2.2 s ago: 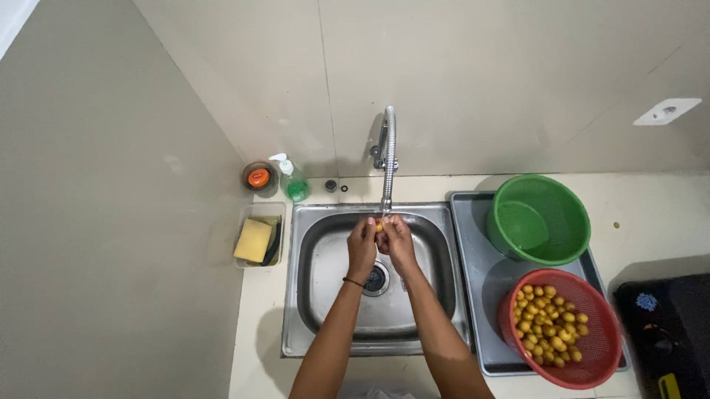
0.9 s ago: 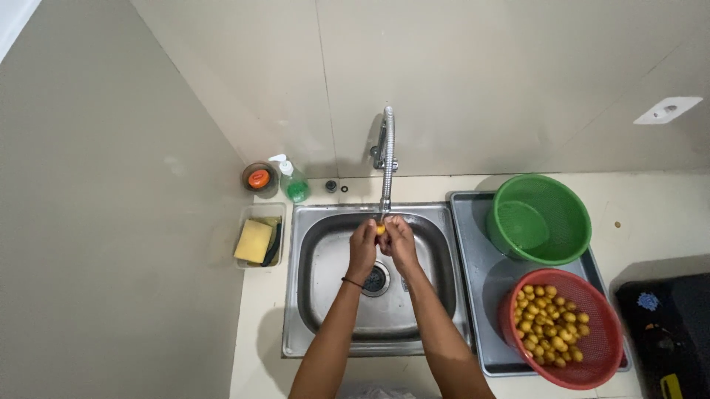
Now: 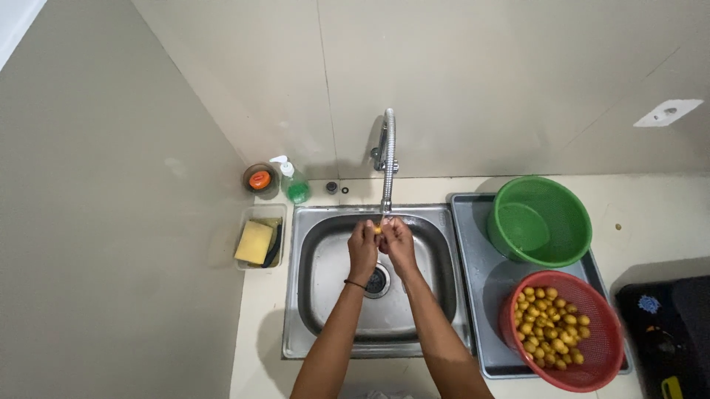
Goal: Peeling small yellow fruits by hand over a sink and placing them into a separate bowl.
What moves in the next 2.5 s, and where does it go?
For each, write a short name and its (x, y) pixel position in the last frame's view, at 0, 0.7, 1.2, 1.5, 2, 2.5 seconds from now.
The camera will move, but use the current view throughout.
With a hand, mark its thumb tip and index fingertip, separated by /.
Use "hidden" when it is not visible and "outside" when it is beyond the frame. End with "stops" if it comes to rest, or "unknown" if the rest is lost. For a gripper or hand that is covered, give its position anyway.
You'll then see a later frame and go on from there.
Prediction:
small yellow fruit: (377, 231) (377, 233) (377, 229) (377, 230) (384, 229) (430, 240)
left hand: (368, 220)/(375, 237) (370, 221)/(376, 234) (370, 222)/(375, 233) (372, 223)/(373, 234) (378, 230)/(379, 227) (428, 244)/(424, 237)
right hand: (385, 218)/(384, 229) (385, 219)/(381, 221) (382, 220)/(376, 222) (382, 221)/(376, 223) (392, 227)/(385, 221) (436, 241)/(437, 233)

